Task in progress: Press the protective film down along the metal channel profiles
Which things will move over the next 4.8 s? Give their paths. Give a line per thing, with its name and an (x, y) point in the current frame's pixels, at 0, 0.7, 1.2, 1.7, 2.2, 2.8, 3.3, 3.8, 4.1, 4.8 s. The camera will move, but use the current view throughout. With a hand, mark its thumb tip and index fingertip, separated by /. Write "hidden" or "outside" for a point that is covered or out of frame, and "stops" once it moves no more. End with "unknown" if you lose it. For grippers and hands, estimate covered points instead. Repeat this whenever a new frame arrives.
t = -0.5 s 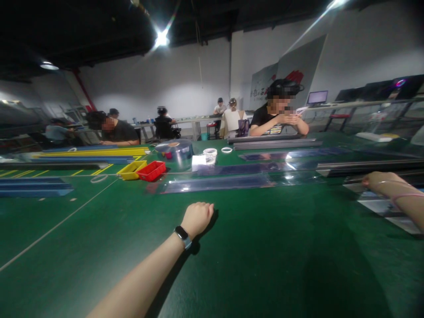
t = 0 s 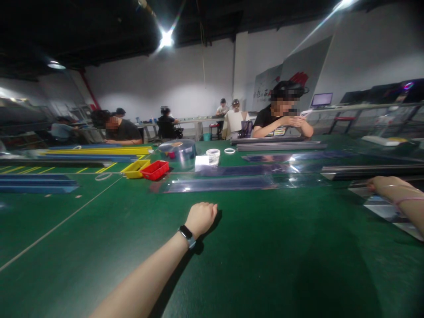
black metal channel profile: hidden (303, 206) (255, 221) (253, 231) (246, 230) stops
left hand: (217, 206)/(212, 214) (198, 196)/(203, 209) unknown

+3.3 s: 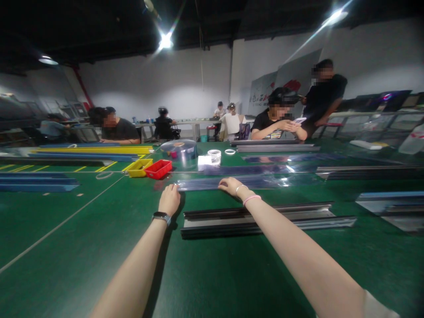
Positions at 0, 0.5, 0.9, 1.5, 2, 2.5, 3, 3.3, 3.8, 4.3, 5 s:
left hand: (178, 192)/(180, 187) (183, 194)/(187, 192) (184, 194)/(187, 193) (182, 189)/(182, 183) (183, 193)/(188, 190) (185, 192)/(186, 193) (186, 193)/(189, 191) (184, 192)/(186, 193) (184, 191)/(186, 189) (185, 191)/(187, 191) (185, 190)/(189, 186)
right hand: (219, 187)/(220, 186) (222, 184)/(218, 182) (218, 190)/(217, 183) (220, 182)/(219, 180) (225, 180)/(217, 172) (224, 181)/(219, 180) (224, 182)/(220, 182) (221, 183)/(219, 183) (216, 189)/(217, 186) (220, 181)/(219, 175) (216, 191)/(216, 183)

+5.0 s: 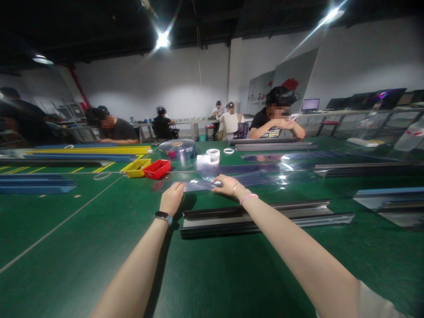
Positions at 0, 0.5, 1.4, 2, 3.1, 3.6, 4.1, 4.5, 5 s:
clear protective film strip: (219, 182) (218, 181) (218, 177) (218, 177) (217, 178) (187, 176) (202, 175) (225, 172) (274, 223)
left hand: (183, 190)/(188, 186) (183, 189)/(181, 178) (183, 189)/(183, 184) (182, 187)/(183, 175) (179, 188)/(179, 187) (76, 159)/(71, 158) unknown
right hand: (214, 191)/(214, 182) (214, 187)/(215, 185) (219, 180)/(217, 170) (216, 184)/(214, 180) (214, 181)/(213, 181) (212, 185)/(210, 185) (208, 191)/(203, 177) (287, 179)/(260, 178) (291, 224)/(288, 234)

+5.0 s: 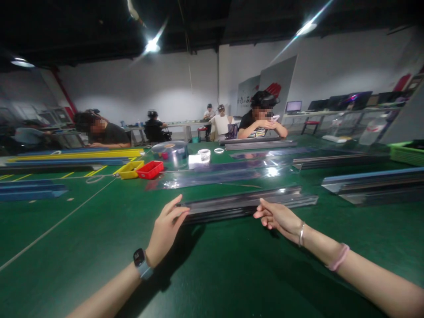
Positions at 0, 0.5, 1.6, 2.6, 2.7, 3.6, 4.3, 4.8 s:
black metal channel profile: (246, 208) (246, 208) (255, 201) stops
clear protective film strip: (246, 201) (243, 201) (253, 195) stops
left hand: (186, 214)/(190, 210) (198, 223)/(195, 194) (212, 211)/(209, 192) (206, 204)/(206, 194) stops
right hand: (261, 202)/(259, 211) (248, 215)/(241, 188) (247, 208)/(240, 186) (246, 203)/(243, 185) stops

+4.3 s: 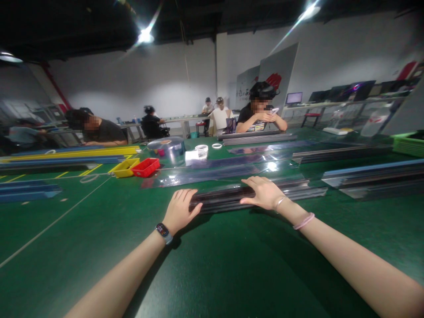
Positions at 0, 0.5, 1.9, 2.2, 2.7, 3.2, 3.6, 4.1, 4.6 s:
left hand: (200, 204)/(200, 193) (200, 204)/(198, 192) (201, 208)/(197, 210) (201, 207)/(196, 210) (202, 208)/(197, 210) (202, 209)/(197, 209) (202, 208)/(196, 209) (202, 207)/(195, 209) (203, 207)/(202, 204)
right hand: (243, 201)/(243, 181) (243, 200)/(243, 183) (251, 188)/(253, 185) (267, 181)/(271, 183) (272, 175)/(276, 177) (231, 207)/(238, 201) (230, 206)/(238, 202) (230, 206)/(238, 202) (231, 206)/(232, 197)

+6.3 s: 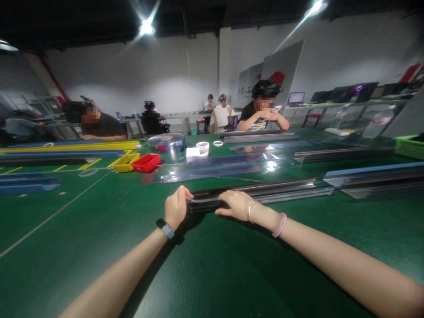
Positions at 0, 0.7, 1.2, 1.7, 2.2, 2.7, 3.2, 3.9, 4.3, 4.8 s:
right hand: (218, 212)/(221, 202) (203, 209)/(208, 202) (203, 207)/(209, 201) (204, 204)/(211, 202) (203, 204)/(211, 201) (204, 205)/(209, 198) (205, 204)/(210, 197) stops

